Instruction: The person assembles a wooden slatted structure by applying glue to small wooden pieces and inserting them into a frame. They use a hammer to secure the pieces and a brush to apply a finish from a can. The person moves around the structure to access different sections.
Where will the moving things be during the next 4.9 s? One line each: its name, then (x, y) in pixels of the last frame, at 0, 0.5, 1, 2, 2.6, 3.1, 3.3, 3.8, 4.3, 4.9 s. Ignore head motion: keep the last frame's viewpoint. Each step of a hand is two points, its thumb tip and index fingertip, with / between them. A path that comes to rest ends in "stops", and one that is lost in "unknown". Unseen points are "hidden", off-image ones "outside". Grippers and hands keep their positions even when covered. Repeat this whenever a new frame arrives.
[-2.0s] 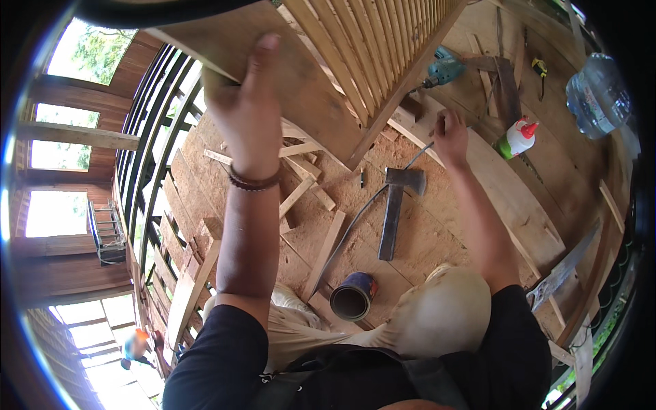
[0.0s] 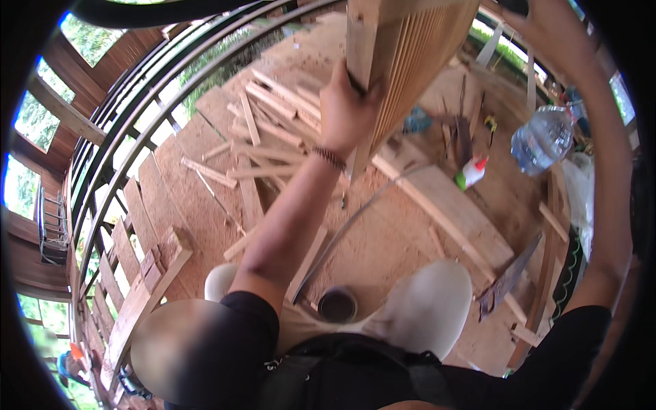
louvered wooden panel: (410, 51) (393, 83) (376, 92) (368, 98) (371, 97) (336, 64) (324, 63) (296, 72) (362, 66) (350, 81)
black-handled hatchet: hidden hidden hidden hidden hidden (459, 159) (401, 203) (396, 232) stops
left hand: (383, 83)/(357, 66) (381, 79)/(364, 59) (368, 80)/(351, 59) (380, 79)/(354, 57) (379, 79)/(350, 55) (327, 19)/(295, 17) (295, 15)/(272, 27) (240, 33)/(222, 40) (247, 61)/(239, 74) (250, 106)/(248, 116)

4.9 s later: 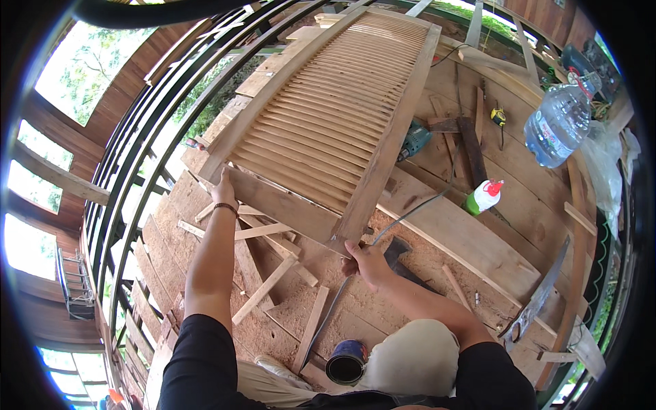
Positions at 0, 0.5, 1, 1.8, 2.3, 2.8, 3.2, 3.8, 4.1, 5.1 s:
louvered wooden panel: (328, 108) (333, 131) (355, 107) stops
small wooden peg: hidden hidden hidden (431, 276) (473, 243) (469, 235) (482, 237) (480, 248) (483, 243) (225, 250)
left hand: (225, 163)/(228, 172) (235, 170)/(243, 175) (257, 191)/(250, 176) (424, 280)/(427, 273) (467, 244)/(470, 238) (466, 239)/(469, 232) (477, 238)/(479, 234) (475, 251)/(480, 242) (479, 246)/(483, 238) (226, 265)/(236, 263)
right hand: (348, 240)/(344, 253) (350, 241)/(349, 256) (350, 247)/(351, 251) (465, 281)/(467, 279) (489, 302)/(490, 293) (448, 350)/(448, 344) (513, 287)/(515, 280) (521, 277)/(523, 272) (522, 277)/(525, 271) (431, 247)/(429, 231)

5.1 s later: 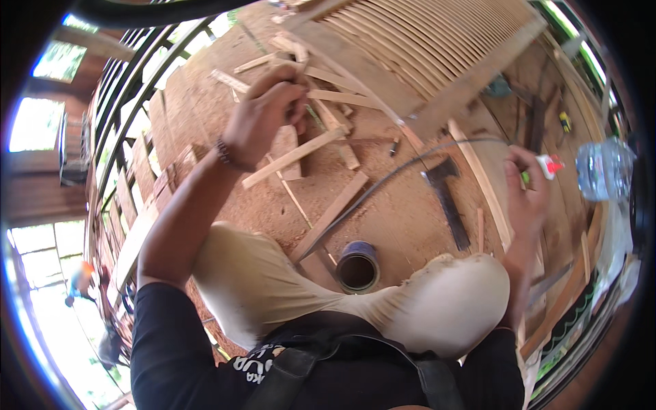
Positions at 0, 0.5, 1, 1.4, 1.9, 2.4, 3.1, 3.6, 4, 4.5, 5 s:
small wooden peg: (299, 70) (260, 66) (253, 58) (215, 50) (276, 90) hidden hidden hidden hidden hidden hidden
small wooden peg: hidden hidden hidden (254, 53) (273, 99) hidden hidden hidden hidden hidden hidden
left hand: (292, 88)/(305, 90) (252, 102)/(266, 96) (245, 84)/(260, 78) (223, 70)/(223, 68) (271, 104)/(277, 104) outside unknown

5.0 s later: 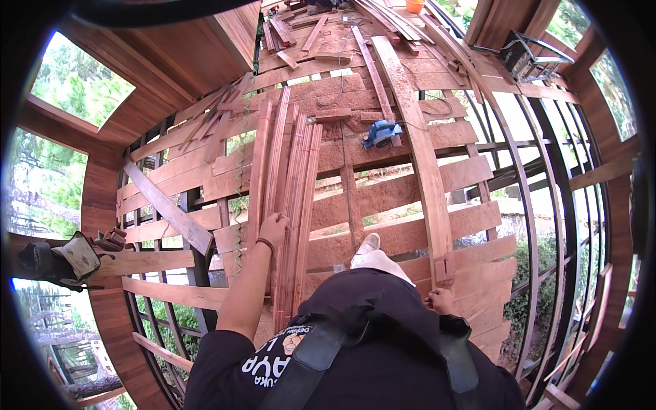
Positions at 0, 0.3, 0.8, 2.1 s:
left hand: (286, 220)/(286, 226) (286, 238)/(286, 241) (285, 220)/(287, 226) (334, 56)/(333, 59)
right hand: (430, 294)/(427, 295) (451, 258)/(447, 257) (430, 168)/(429, 170) (347, 73)/(351, 75)

